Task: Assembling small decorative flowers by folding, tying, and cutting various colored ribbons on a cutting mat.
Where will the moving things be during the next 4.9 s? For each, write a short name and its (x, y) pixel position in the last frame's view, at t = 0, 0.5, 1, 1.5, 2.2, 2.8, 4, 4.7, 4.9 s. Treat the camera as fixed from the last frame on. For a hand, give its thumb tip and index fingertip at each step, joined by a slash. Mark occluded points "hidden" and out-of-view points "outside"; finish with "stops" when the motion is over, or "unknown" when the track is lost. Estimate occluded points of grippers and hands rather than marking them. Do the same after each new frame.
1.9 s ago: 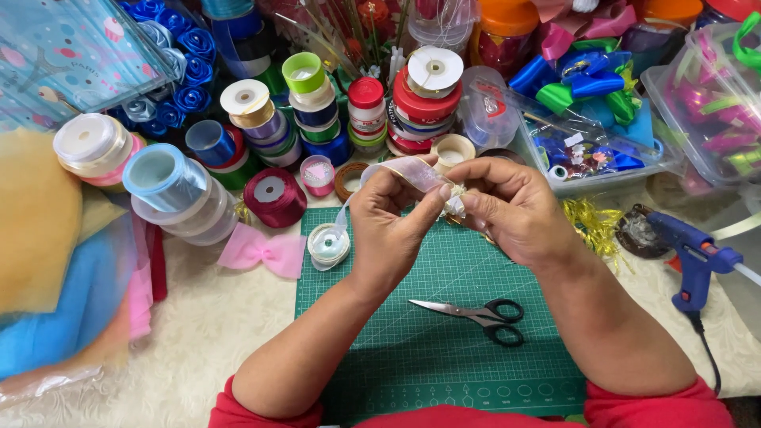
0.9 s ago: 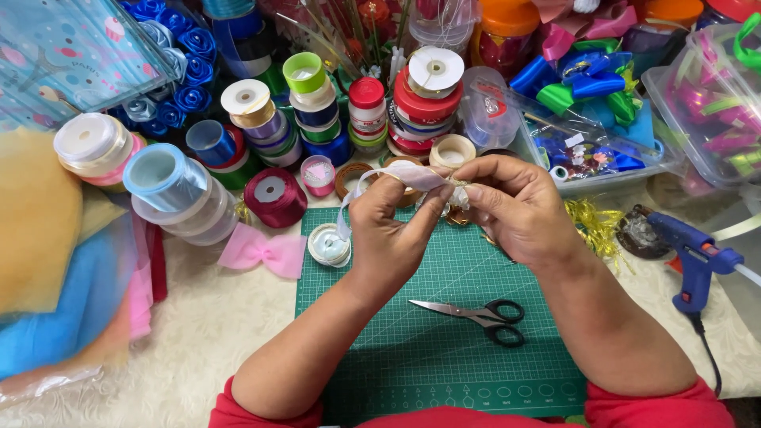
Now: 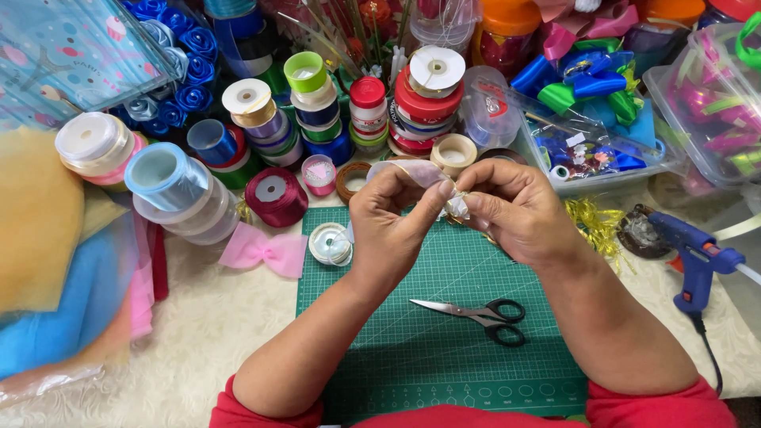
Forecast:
gathered sheer white ribbon: (451, 197) (450, 194) (452, 191) (452, 196) (447, 193) (457, 190) (462, 205) (444, 204) (435, 201)
sewing needle with white thread: hidden hidden hidden hidden hidden hidden hidden (578, 169) (657, 148)
left hand: (449, 184)/(437, 177) (450, 184)/(435, 179) (451, 185)/(444, 183) (445, 180)/(441, 176) (448, 186)/(428, 182) (474, 209)/(454, 177) (462, 197)/(463, 195) (449, 199)/(442, 199) (426, 183)/(422, 184)
right hand: (460, 199)/(453, 186) (461, 196)/(451, 181) (463, 189)/(456, 174) (467, 202)/(459, 188) (458, 197)/(457, 174) (467, 184)/(468, 167) (481, 183)/(464, 181) (651, 103)/(650, 111) (757, 89)/(753, 91)

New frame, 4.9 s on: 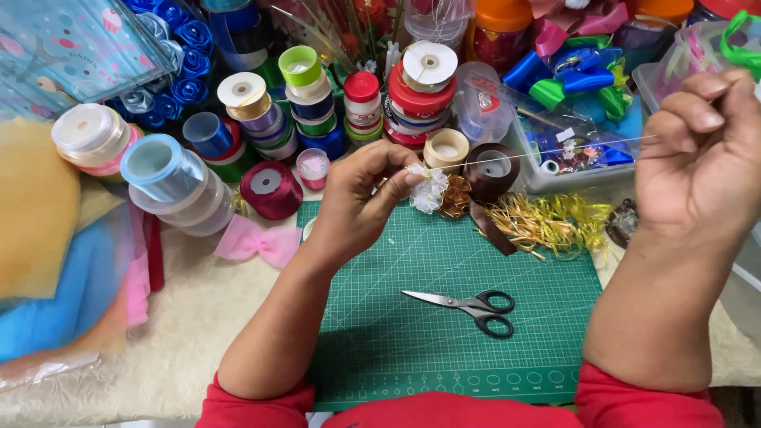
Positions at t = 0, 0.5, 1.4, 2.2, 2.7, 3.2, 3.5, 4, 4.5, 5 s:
sewing needle with white thread: (644, 139) (689, 123) hidden hidden hidden hidden hidden hidden hidden hidden
left hand: (419, 172)/(415, 173) (414, 175)/(415, 178) (406, 166)/(406, 170) (406, 175)/(406, 179) (411, 184)/(413, 191) (409, 180)/(412, 182) (406, 171)/(406, 173) (416, 185)/(410, 180) (426, 188)/(433, 174) (437, 176)/(435, 192)
right hand: (739, 81)/(735, 83) outside (431, 220)/(428, 219) (441, 169)/(437, 176) (415, 193)/(420, 193) (439, 180)/(438, 188) (437, 175)/(435, 186) (445, 166)/(446, 174) (449, 171)/(452, 180) (437, 188)/(441, 191)

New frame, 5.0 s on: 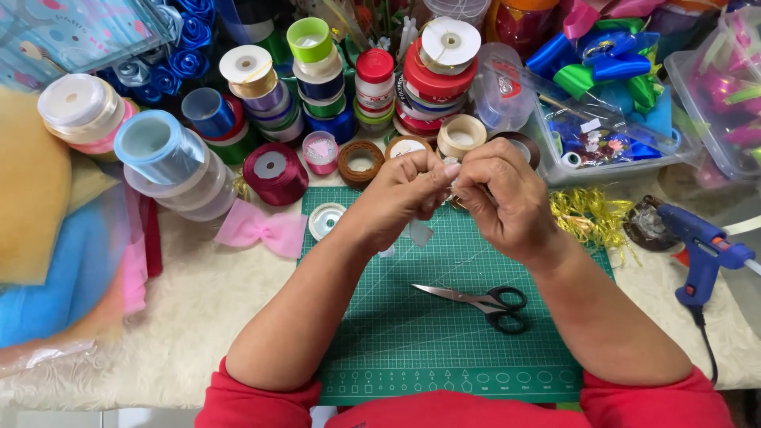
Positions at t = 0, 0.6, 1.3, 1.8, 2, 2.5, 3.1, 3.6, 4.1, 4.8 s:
left hand: (454, 167)/(450, 184) (451, 162)/(454, 163) (461, 162)/(468, 170) (455, 160)/(461, 175) (465, 163)/(456, 179) (459, 157)/(450, 163) (465, 165)/(464, 150) (483, 183)/(484, 167) (468, 175)/(467, 177) (427, 143)/(432, 154)
right hand: (456, 181)/(460, 184) (464, 160)/(466, 166) (472, 161)/(478, 162) (465, 162)/(463, 159) (460, 164)/(460, 163) (460, 159)/(459, 162) (473, 171)/(469, 172) (476, 177)/(470, 188) (470, 177)/(466, 188) (463, 193)/(454, 186)

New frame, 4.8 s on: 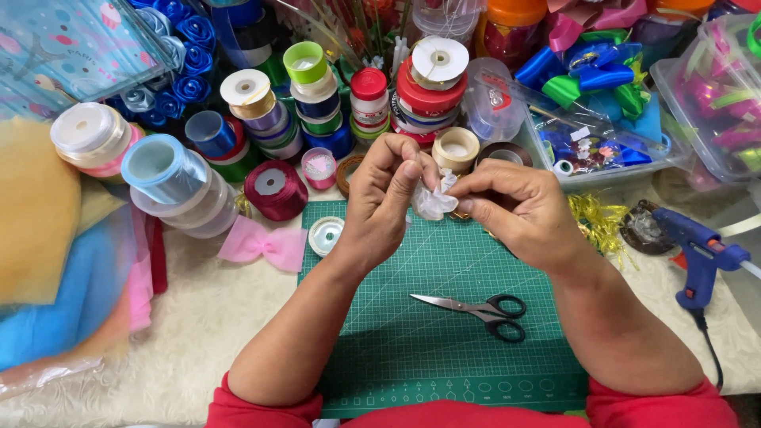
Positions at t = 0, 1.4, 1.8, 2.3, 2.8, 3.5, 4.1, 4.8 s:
gathered sheer white ribbon: (435, 200) (431, 241) (431, 225) (435, 213) (436, 210) (432, 210) (432, 211) (438, 207)
left hand: (417, 158)/(423, 168) (458, 209)/(457, 208) (449, 185)/(452, 182) (445, 173)/(448, 175) (447, 179)/(446, 178) (441, 182)/(442, 180) (438, 182)/(441, 181) (443, 191)/(446, 190)
right hand: (454, 205)/(446, 198) (460, 176)/(450, 168) (451, 192)/(445, 192) (453, 178)/(451, 187) (446, 193)/(446, 192) (445, 191)/(445, 193) (444, 194)/(445, 197) (440, 193)/(455, 199)

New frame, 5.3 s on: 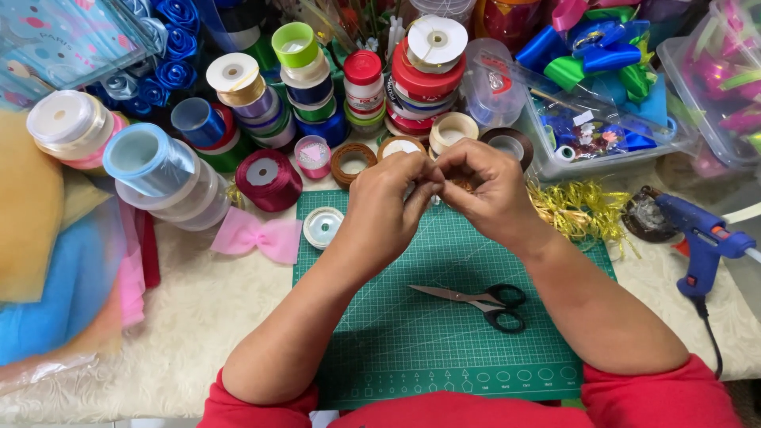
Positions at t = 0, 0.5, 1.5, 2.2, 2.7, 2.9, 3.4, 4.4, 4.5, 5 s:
gathered sheer white ribbon: (434, 195) (436, 197) (431, 188) (451, 218) (441, 201) (443, 193) (432, 201) (436, 242) (439, 243) (437, 227)
left hand: (437, 179)/(439, 178) (438, 179)/(439, 181) (462, 184)/(451, 164) (465, 194)/(468, 186) (435, 157)/(441, 166) (426, 154)/(435, 159) (423, 146)/(429, 163) (469, 198)/(474, 201) (474, 201)/(478, 203) (458, 179)/(459, 175)
right hand: (429, 183)/(436, 177) (430, 169)/(437, 180) (452, 181)/(458, 175) (467, 193)/(465, 197) (462, 186)/(474, 188) (481, 172)/(494, 180) (458, 190)/(472, 186) (478, 158)/(480, 161) (483, 157)/(484, 160) (482, 143)/(473, 129)

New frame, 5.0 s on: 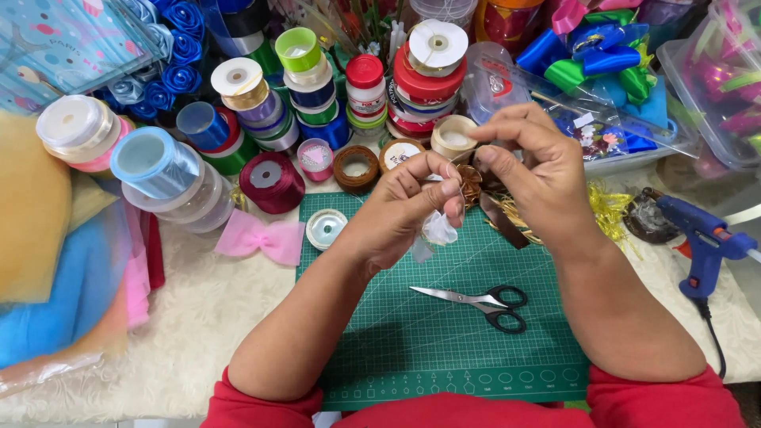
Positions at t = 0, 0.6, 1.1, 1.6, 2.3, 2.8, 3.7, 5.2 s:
gathered sheer white ribbon: (438, 228) (438, 211) (437, 209) (436, 213) (414, 223) (408, 219) (447, 212) (428, 183)
sewing needle with white thread: (460, 190) (451, 170) hidden hidden hidden hidden hidden hidden
left hand: (458, 181)/(460, 177) (449, 170)/(450, 167) (453, 182)/(450, 176) (451, 202)/(442, 159) (423, 202)/(428, 150) (422, 194)/(423, 139) (462, 228)/(460, 149) (411, 140)/(419, 153)
right hand: (482, 145)/(472, 132) (453, 170)/(452, 180) (456, 186)/(454, 184) (452, 203)/(453, 195) (427, 207)/(422, 192) (419, 197)/(420, 189) (460, 198)/(463, 201) (456, 177)/(442, 164)

